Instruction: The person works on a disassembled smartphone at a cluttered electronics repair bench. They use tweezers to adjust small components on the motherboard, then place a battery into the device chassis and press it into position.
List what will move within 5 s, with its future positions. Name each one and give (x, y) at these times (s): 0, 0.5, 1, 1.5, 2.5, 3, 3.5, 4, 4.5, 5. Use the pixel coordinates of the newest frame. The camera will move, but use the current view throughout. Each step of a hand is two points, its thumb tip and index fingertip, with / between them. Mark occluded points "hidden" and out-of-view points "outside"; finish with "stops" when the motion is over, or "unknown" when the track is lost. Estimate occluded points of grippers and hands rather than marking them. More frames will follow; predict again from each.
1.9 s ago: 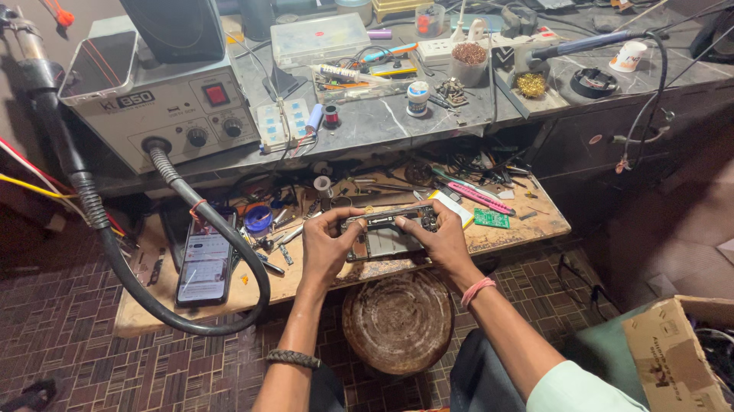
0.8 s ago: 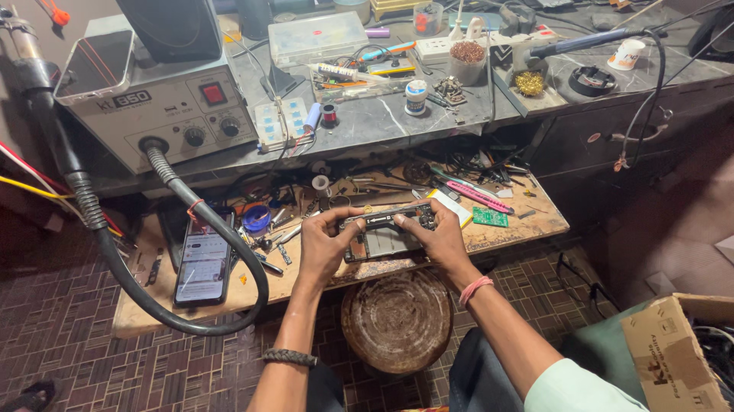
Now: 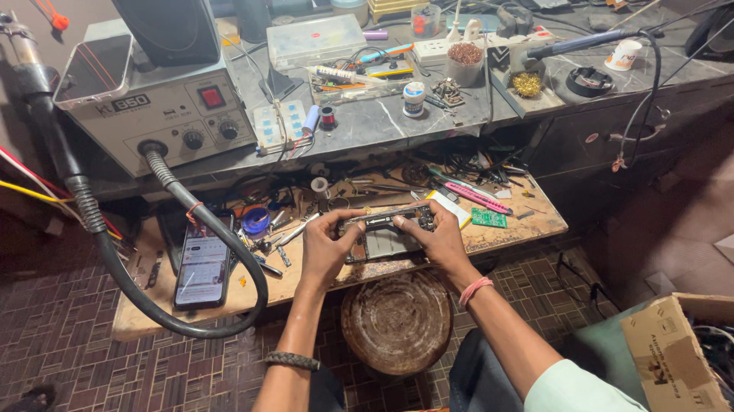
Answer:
left hand: (360, 226)/(362, 216) (355, 223)/(356, 212) (354, 222)/(355, 211) (354, 222)/(356, 211) (394, 216)/(381, 206) stops
right hand: (397, 222)/(403, 214) (408, 215)/(403, 204) (410, 215)/(408, 212) (413, 216)/(408, 205) (410, 215)/(402, 209) (407, 215)/(401, 209) stops

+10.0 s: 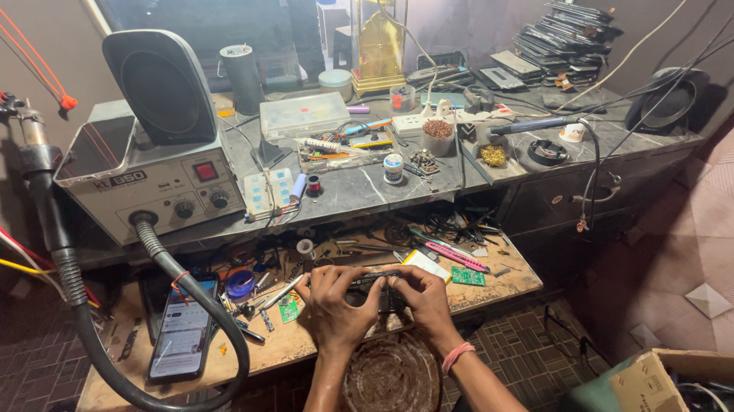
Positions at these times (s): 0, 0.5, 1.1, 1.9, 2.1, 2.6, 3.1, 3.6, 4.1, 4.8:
left hand: (379, 282)/(364, 274) (378, 283)/(364, 274) (372, 285)/(365, 274) (358, 281)/(361, 274) stops

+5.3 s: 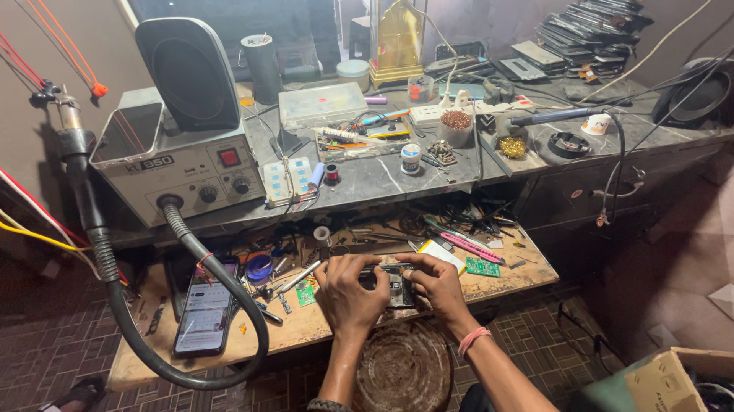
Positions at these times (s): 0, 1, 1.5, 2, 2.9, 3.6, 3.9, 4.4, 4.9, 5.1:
disassembled smartphone chassis: (372, 286) (373, 280) (372, 275) (371, 274) stops
left hand: (376, 269)/(376, 265) (395, 265)/(392, 253) (393, 257)/(393, 249) (398, 259)/(393, 248) (402, 256)/(399, 248) (400, 257)/(399, 248) (401, 255)/(399, 249) (403, 252)/(401, 245) (403, 255)/(403, 245) (401, 259)/(400, 242)

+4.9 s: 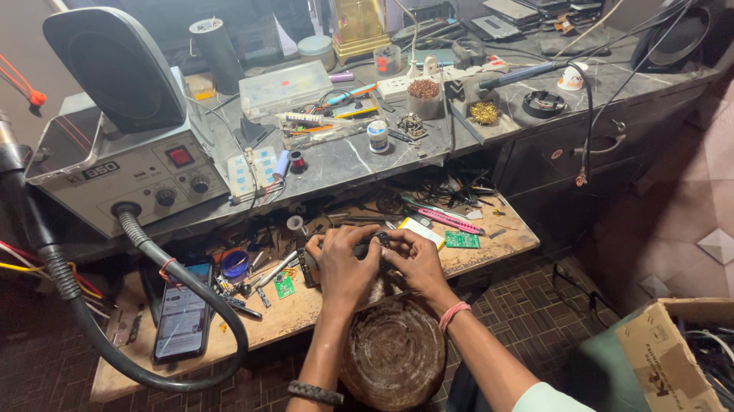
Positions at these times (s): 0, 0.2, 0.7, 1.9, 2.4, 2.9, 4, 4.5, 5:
left hand: (378, 239)/(378, 229) (376, 243)/(374, 226) (375, 240)/(361, 212) (369, 289)/(321, 227) (326, 256)/(317, 244) (320, 260)/(316, 247) (327, 262)/(317, 243) stops

